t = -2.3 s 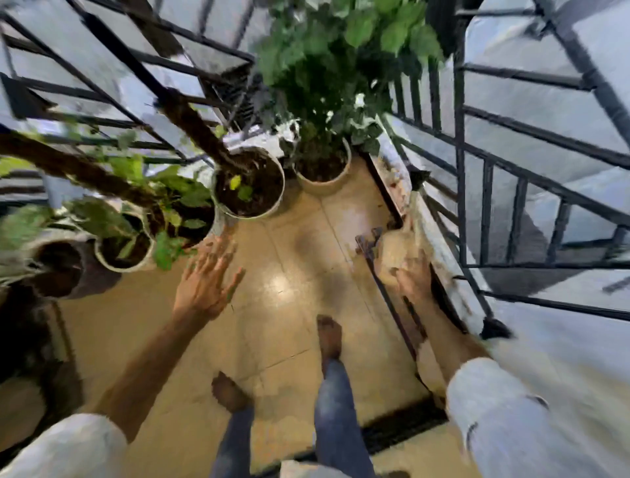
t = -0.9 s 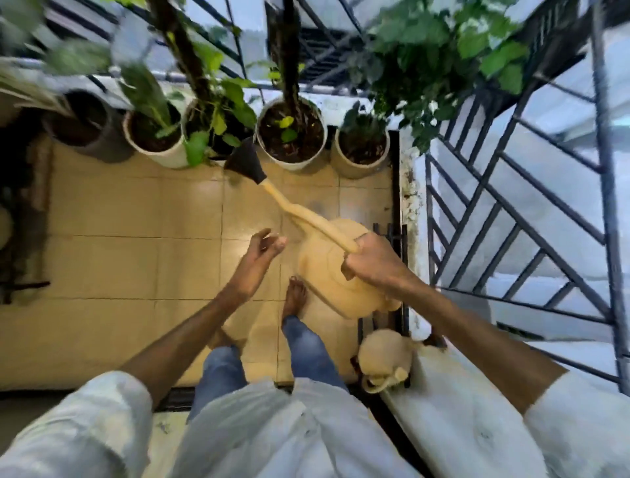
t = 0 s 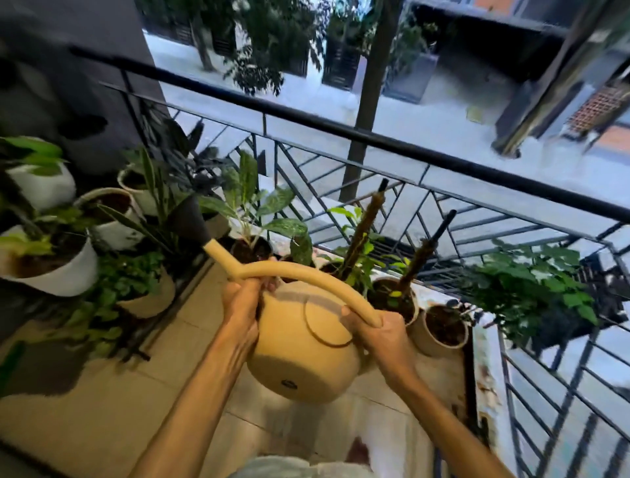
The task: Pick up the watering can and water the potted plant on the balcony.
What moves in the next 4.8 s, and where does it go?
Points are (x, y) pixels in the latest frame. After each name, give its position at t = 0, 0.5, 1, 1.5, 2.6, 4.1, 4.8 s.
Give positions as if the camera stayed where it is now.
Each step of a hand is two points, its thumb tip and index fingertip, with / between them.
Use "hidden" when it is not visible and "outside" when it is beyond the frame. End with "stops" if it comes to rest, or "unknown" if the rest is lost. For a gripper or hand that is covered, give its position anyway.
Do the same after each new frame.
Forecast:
tan watering can with black nozzle: (305, 337) (171, 307) (36, 248) outside outside outside outside
left hand: (273, 275)/(269, 277) (65, 230)/(76, 251) outside outside outside outside outside
right hand: (342, 310)/(351, 333) (180, 263)/(188, 264) (52, 204)/(93, 235) outside outside outside outside

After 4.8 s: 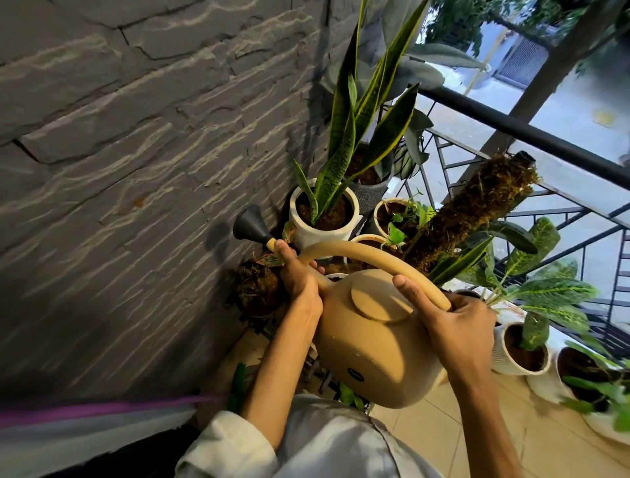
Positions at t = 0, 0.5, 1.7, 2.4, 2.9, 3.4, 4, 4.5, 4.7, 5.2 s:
tan watering can with black nozzle: (374, 333) (383, 339) (390, 308) (393, 292) (395, 286) (390, 251) (377, 221) (370, 220) (384, 223) (465, 239)
left hand: (280, 241)/(307, 255) (287, 244)/(317, 258) (306, 203)/(331, 222) (319, 199)/(343, 220) (320, 200)/(344, 219) (340, 153)/(362, 182) (336, 143)/(353, 169) (335, 132)/(351, 157) (346, 121)/(359, 155) (366, 118)/(387, 161)
right hand: (407, 279)/(421, 310) (417, 286)/(423, 309) (438, 250)/(443, 297) (437, 224)/(435, 275) (430, 222)/(442, 275) (453, 179)/(432, 240) (423, 143)/(415, 200) (412, 180)/(425, 233) (412, 197)/(424, 241) (521, 214)/(526, 255)

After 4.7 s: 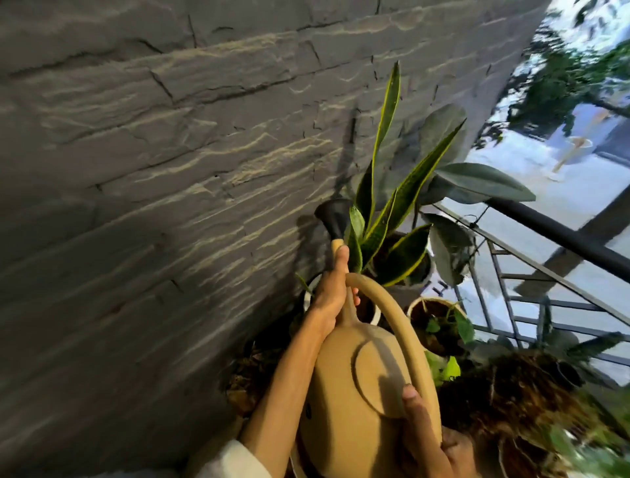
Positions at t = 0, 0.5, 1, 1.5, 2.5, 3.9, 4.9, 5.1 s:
tan watering can with black nozzle: (360, 394) outside outside outside outside (582, 268) (613, 275) outside
left hand: (347, 249)/(360, 283) (337, 282)/(365, 329) outside unknown
right hand: (387, 388)/(404, 445) outside outside unknown

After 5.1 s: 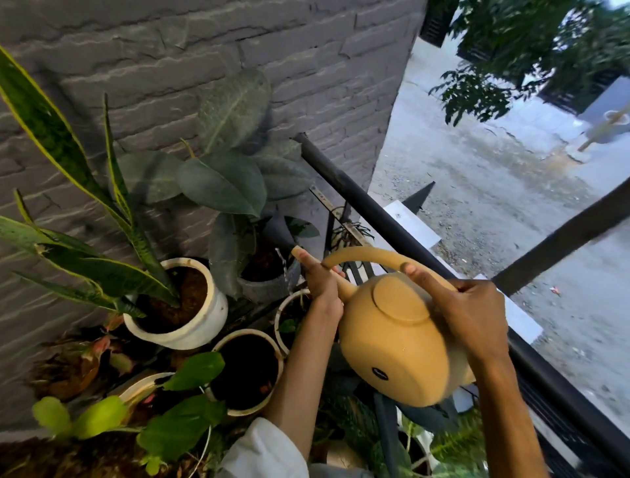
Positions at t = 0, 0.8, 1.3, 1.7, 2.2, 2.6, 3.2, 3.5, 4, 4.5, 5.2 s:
tan watering can with black nozzle: (402, 335) (438, 368) (433, 382) (404, 400) (379, 408) (364, 412) outside outside outside outside outside
left hand: (300, 251)/(332, 263) (320, 277)/(363, 289) (295, 307)/(333, 316) (263, 344)/(299, 340) (243, 351)/(284, 345) (229, 351)/(266, 345) (176, 450)/(228, 422) outside outside outside outside
right hand: (413, 270)/(432, 309) (456, 303)/(474, 343) (443, 324)/(454, 348) (410, 314)/(441, 372) (386, 324)/(408, 379) (379, 329)/(394, 383) (329, 430)/(357, 459) outside outside outside outside

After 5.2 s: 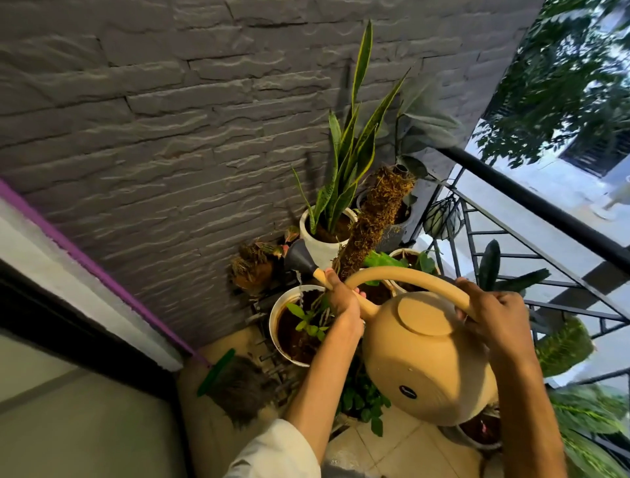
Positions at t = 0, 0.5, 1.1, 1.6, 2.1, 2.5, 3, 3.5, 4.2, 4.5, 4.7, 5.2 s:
tan watering can with black nozzle: (425, 353) (436, 365) (463, 367) (506, 386) (520, 393) (516, 391) (502, 393) (501, 393) (504, 390) (496, 385) (498, 393) (528, 414)
left hand: (333, 269)/(351, 284) (336, 285)/(348, 298) (357, 303)/(364, 310) (384, 342)/(385, 345) (392, 351)/(393, 356) (386, 353)/(388, 357) (374, 356)/(376, 359) (372, 352)/(378, 357) (392, 321)/(377, 332) (391, 318)/(372, 321) (393, 318)/(374, 322) (425, 326)/(409, 336)
right hand: (458, 280)/(451, 302) (474, 324)/(462, 321) (502, 316)/(493, 333) (525, 318)/(522, 342) (541, 316)/(537, 349) (532, 310)/(530, 345) (516, 309)/(516, 343) (518, 310)/(512, 342) (556, 304)/(541, 319) (584, 311)/(565, 322) (578, 317)/(558, 330) (628, 353)/(602, 377)

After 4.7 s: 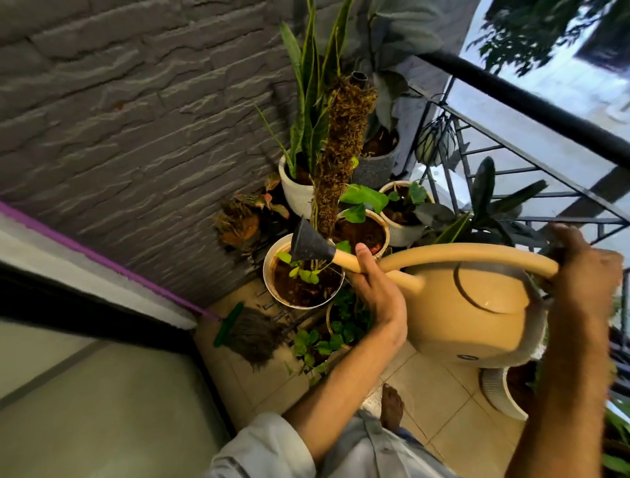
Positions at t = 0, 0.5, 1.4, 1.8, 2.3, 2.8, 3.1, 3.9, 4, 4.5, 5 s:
tan watering can with black nozzle: (472, 310) (505, 326) (602, 306) (584, 301) (573, 297) (560, 296) (549, 292) (553, 293) (563, 293) outside outside
left hand: (364, 250)/(351, 258) (400, 254)/(389, 267) (453, 253)/(460, 267) (447, 256)/(459, 269) (438, 259)/(448, 270) (429, 252)/(438, 267) (422, 238)/(429, 254) (430, 223)/(439, 241) (441, 218)/(446, 238) (523, 193)/(493, 222) (564, 207)/(538, 235)
right hand: (559, 222)/(538, 239) (612, 254)/(585, 282) outside outside (613, 209)/(607, 250) (596, 209)/(588, 248) (595, 209)/(582, 247) outside/(622, 252) outside outside outside

